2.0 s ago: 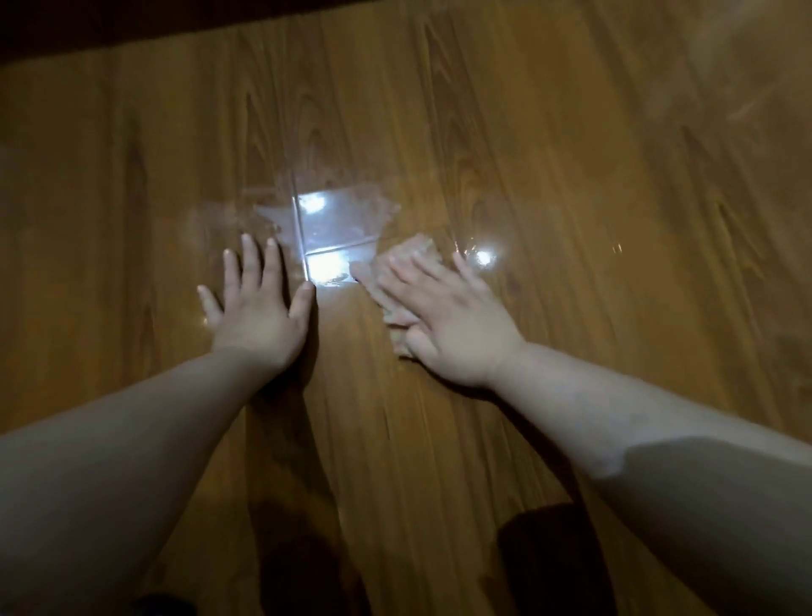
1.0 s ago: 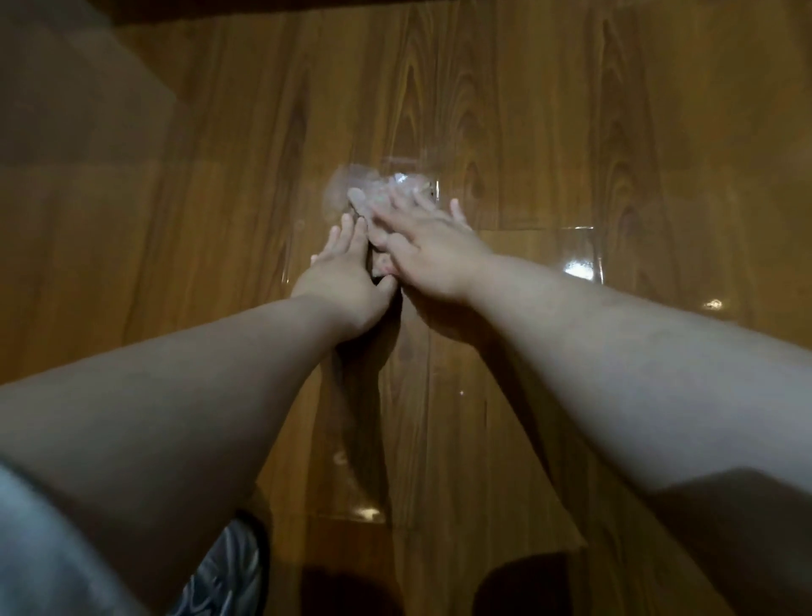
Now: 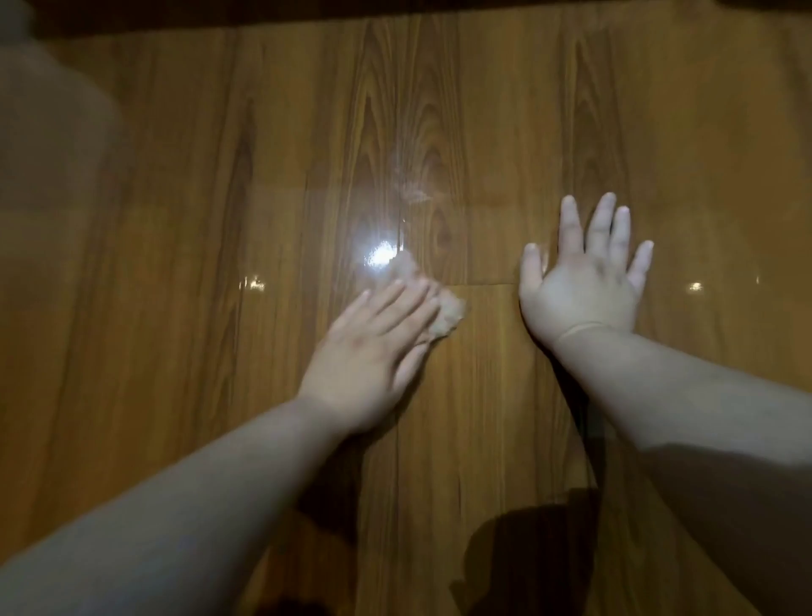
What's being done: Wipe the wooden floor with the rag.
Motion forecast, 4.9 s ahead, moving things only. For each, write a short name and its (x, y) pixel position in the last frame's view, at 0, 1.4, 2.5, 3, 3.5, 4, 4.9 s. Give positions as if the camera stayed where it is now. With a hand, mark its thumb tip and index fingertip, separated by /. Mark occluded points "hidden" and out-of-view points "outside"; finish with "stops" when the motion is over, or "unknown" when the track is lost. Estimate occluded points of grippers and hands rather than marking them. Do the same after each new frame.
pink striped rag: (416, 302) (418, 96) (528, 168) (591, 137) (628, 121) (719, 123) (723, 126)
left hand: (427, 343)/(437, 296) (447, 107)/(440, 74) (433, 167)/(416, 117) (479, 125)/(460, 81) (482, 126)/(463, 80) (480, 125)/(462, 79) (401, 131)/(348, 93)
right hand: (536, 246)/(577, 199) (535, 245)/(577, 201) (488, 178)/(512, 126) (554, 160)/(573, 97) (593, 136)/(614, 80) (683, 128)/(712, 86) (674, 127)/(705, 83)

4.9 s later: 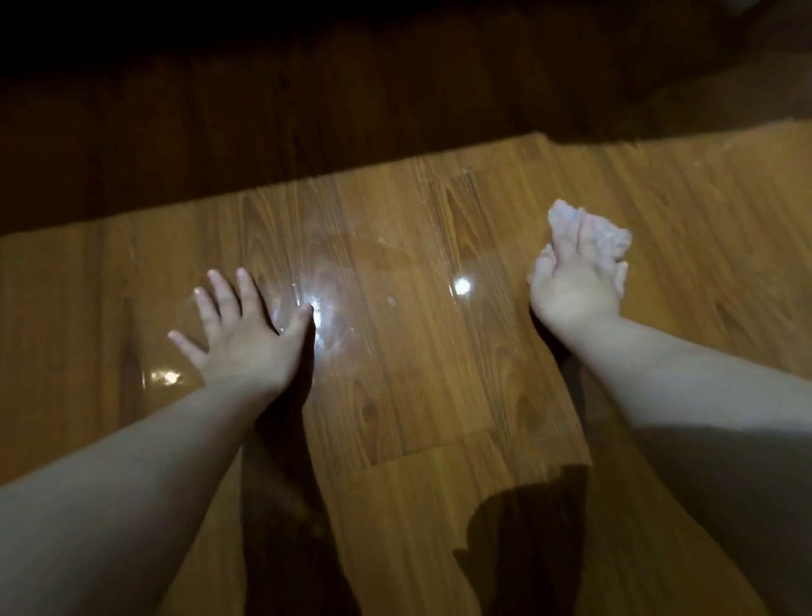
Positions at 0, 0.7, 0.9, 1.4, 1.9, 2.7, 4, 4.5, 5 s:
pink striped rag: (585, 244) (303, 274) (310, 298) (178, 252) (278, 221) (368, 250) (501, 158) (515, 144) (508, 173)
left hand: (304, 303)/(239, 268) (263, 294)/(246, 266) (258, 280)/(227, 261) (232, 249)/(190, 226) (299, 249)/(297, 212) (399, 296)/(397, 237) (521, 191)/(534, 159) (533, 122)/(532, 104) (451, 198)/(416, 137)
right hand: (547, 257)/(561, 214) (283, 301)/(251, 267) (403, 240)/(399, 196) (447, 253)/(474, 212) (455, 256)/(487, 210) (463, 262)/(475, 206) (544, 172)/(570, 136) (537, 169)/(564, 131) (498, 167)/(514, 194)

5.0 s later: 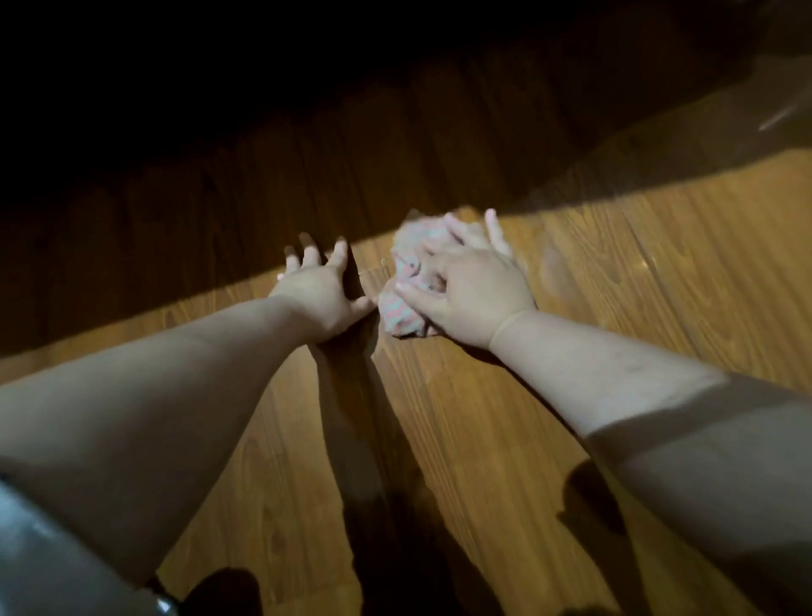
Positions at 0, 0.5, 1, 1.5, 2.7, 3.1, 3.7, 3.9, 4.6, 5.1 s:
pink striped rag: (422, 273) (431, 290) (579, 253) (673, 287) (603, 241) (562, 234) (557, 116) (386, 139) (447, 104) (139, 216)
left hand: (374, 295)/(337, 230) (380, 311)/(346, 232) (372, 319)/(343, 237) (486, 325)/(443, 238) (410, 271)/(415, 223) (388, 206)/(389, 163) (386, 191)/(393, 165) (362, 164)/(360, 117) (474, 133)/(486, 94) (179, 219)/(161, 191)
right hand: (400, 278)/(430, 296) (407, 323)/(408, 276) (536, 281)/(556, 239) (613, 303)/(660, 262) (556, 259)/(577, 212) (523, 252)/(546, 210) (511, 140)/(529, 101) (379, 167)/(364, 129) (528, 138)/(540, 106) (347, 152)/(347, 119)

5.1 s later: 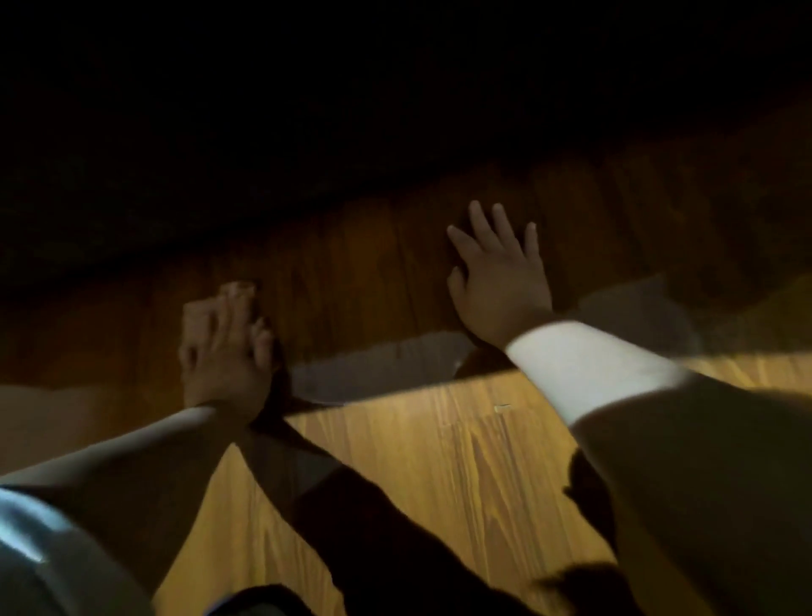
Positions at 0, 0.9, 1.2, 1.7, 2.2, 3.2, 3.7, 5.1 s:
pink striped rag: (223, 324) (400, 265) (162, 380) (625, 314) (522, 397) outside outside outside
left hand: (264, 328)/(244, 290) (428, 305)/(433, 249) (202, 372)/(168, 341) (612, 306)/(604, 270) (432, 275)/(443, 232) (656, 223)/(675, 173) (704, 224)/(705, 169) (785, 262)/outside
right hand: (450, 264)/(450, 220) (517, 275)/(539, 223) (383, 311)/(375, 267) (679, 257)/(688, 219) (513, 385)/(517, 351) outside outside outside

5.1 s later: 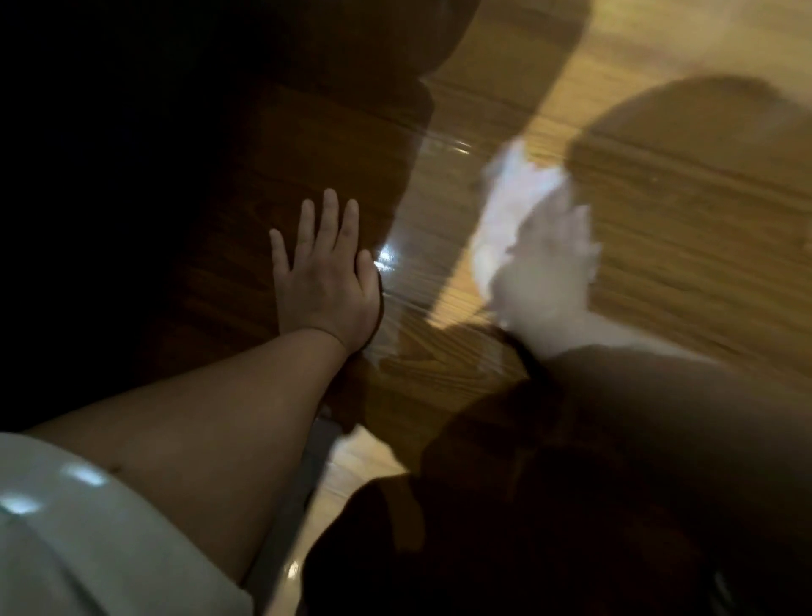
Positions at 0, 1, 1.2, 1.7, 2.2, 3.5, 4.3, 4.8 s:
pink striped rag: (530, 229) (503, 429) (717, 323) (708, 248) (637, 152) (389, 53) (430, 69) (578, 61)
left hand: (366, 254)/(348, 201) (414, 273)/(405, 220) (411, 233)/(388, 177) (440, 233)/(423, 178) (445, 235)/(428, 176) (384, 152)/(355, 112) (371, 149)/(346, 106) (603, 54)/(597, 16)
right hand: (499, 252)/(520, 191) (496, 494)/(471, 427) (688, 344)/(718, 288) (665, 252)/(711, 208) (595, 147)/(635, 107) (383, 71)/(350, 53) (540, 55)/outside (630, 112)/(669, 42)

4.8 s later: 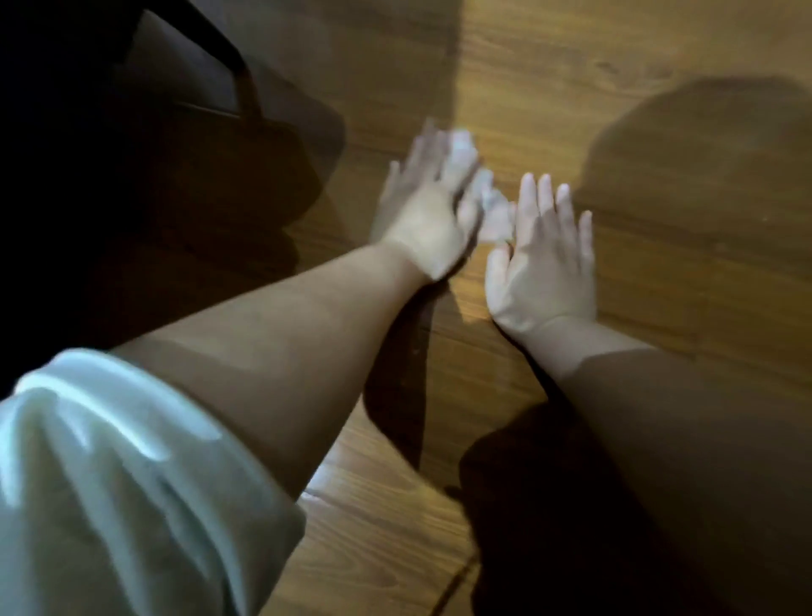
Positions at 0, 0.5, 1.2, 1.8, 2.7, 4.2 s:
pink striped rag: (454, 188) (462, 184) (458, 209) (680, 242) (574, 316) (714, 372)
left hand: (469, 189)/(465, 147) (461, 199)/(484, 154) (390, 260)/(400, 201) (379, 253)/(392, 201) (450, 304)/(455, 241) (456, 295)/(463, 233)
right hand: (504, 244)/(534, 175) (519, 246)/(548, 171) (447, 231)/(435, 170) (631, 254)/(653, 219) (549, 350)/(547, 292) (666, 392)/(699, 336)

